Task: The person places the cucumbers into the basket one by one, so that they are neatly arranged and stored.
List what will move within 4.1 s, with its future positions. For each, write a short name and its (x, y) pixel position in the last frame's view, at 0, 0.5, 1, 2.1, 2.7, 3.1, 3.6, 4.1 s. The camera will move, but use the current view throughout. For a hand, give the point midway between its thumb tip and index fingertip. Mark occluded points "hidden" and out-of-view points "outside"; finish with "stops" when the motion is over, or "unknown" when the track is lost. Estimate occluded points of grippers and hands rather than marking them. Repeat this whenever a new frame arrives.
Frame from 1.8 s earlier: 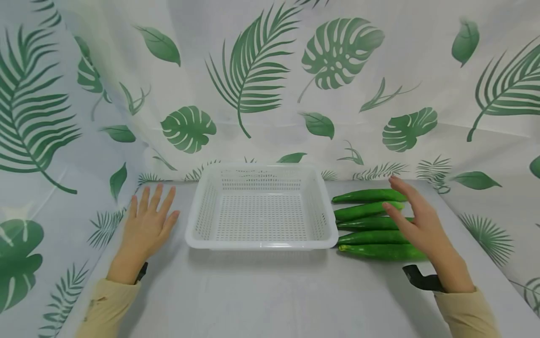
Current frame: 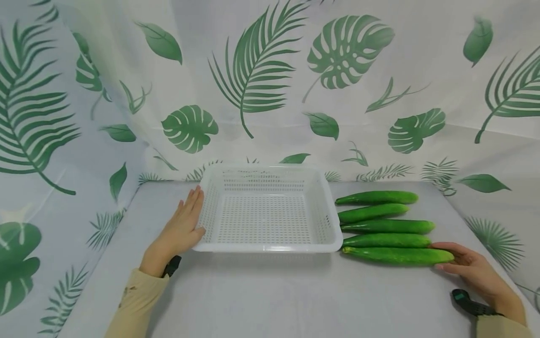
green cucumber: (398, 255) (398, 256) (401, 257) (415, 215) (381, 168) (334, 151) (275, 161) (261, 181)
right hand: (439, 253) (437, 254) (445, 255) (469, 219) (436, 172) (386, 150) (315, 152) (295, 171)

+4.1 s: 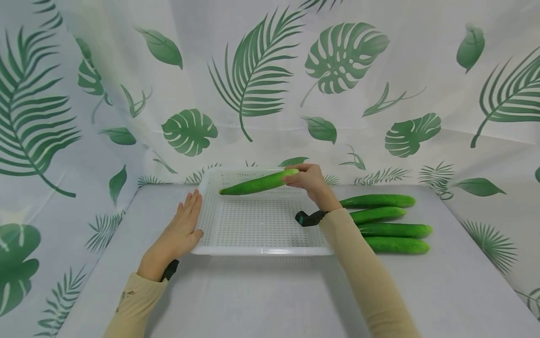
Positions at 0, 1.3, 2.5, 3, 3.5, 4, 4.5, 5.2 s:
green cucumber: (259, 184) (260, 197) stops
right hand: (293, 174) (306, 187) (403, 162) (463, 193) (436, 223) (418, 237) (413, 242) (422, 239)

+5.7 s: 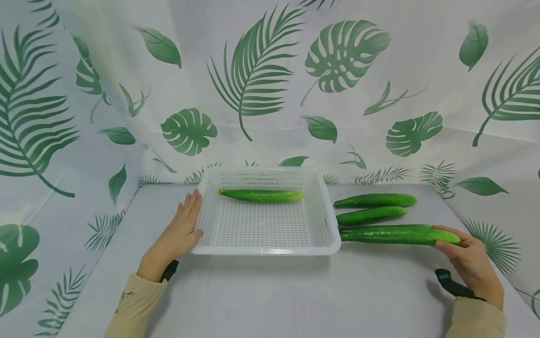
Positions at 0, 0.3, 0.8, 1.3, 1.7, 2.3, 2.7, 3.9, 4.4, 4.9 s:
green cucumber: (399, 235) (404, 227) (399, 201) (351, 181) (307, 170) (263, 184) (259, 194) (260, 218) stops
right hand: (442, 234) (453, 229) (447, 204) (397, 182) (349, 168) (295, 175) (292, 186) (307, 201) (315, 183) (379, 174)

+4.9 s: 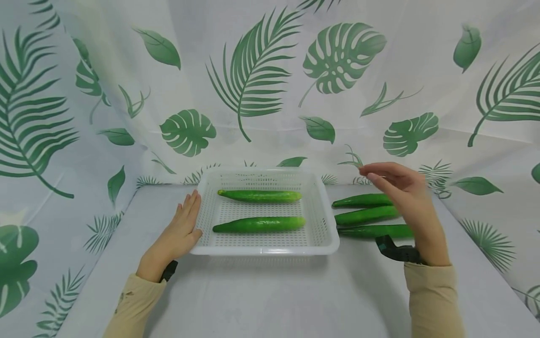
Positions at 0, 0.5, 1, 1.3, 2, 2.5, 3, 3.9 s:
green cucumber: (384, 231) (384, 231) (384, 231) (385, 231) (383, 231) (389, 231) (393, 229) (390, 195)
right hand: (376, 174) (443, 190) (423, 217) (415, 227) (415, 234) (420, 235) (432, 232) (437, 203)

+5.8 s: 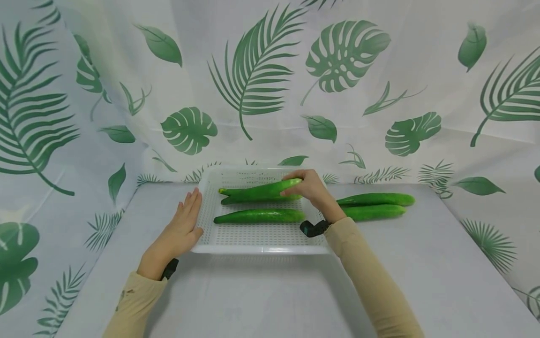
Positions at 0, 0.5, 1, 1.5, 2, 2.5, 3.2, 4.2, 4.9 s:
green cucumber: (262, 192) (262, 199) (261, 203) stops
right hand: (291, 186) (305, 191) (307, 197) (309, 190) (344, 165) (407, 178) (405, 202) (394, 217) (405, 211)

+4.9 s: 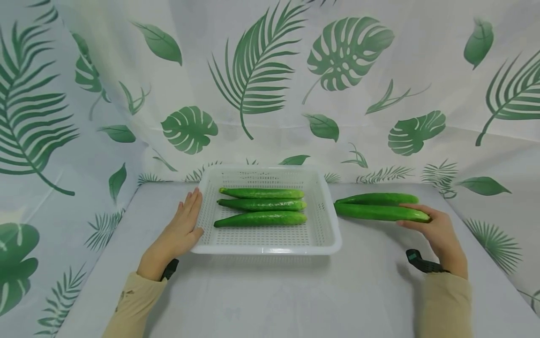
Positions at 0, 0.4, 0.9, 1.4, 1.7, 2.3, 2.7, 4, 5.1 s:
green cucumber: (382, 212) (391, 196) (391, 165) (327, 154) (281, 173) (262, 219) (261, 222) (261, 231) (261, 231)
right hand: (407, 211) (425, 195) (432, 168) (370, 155) (320, 170) (292, 210) (296, 216) (314, 212) (422, 171)

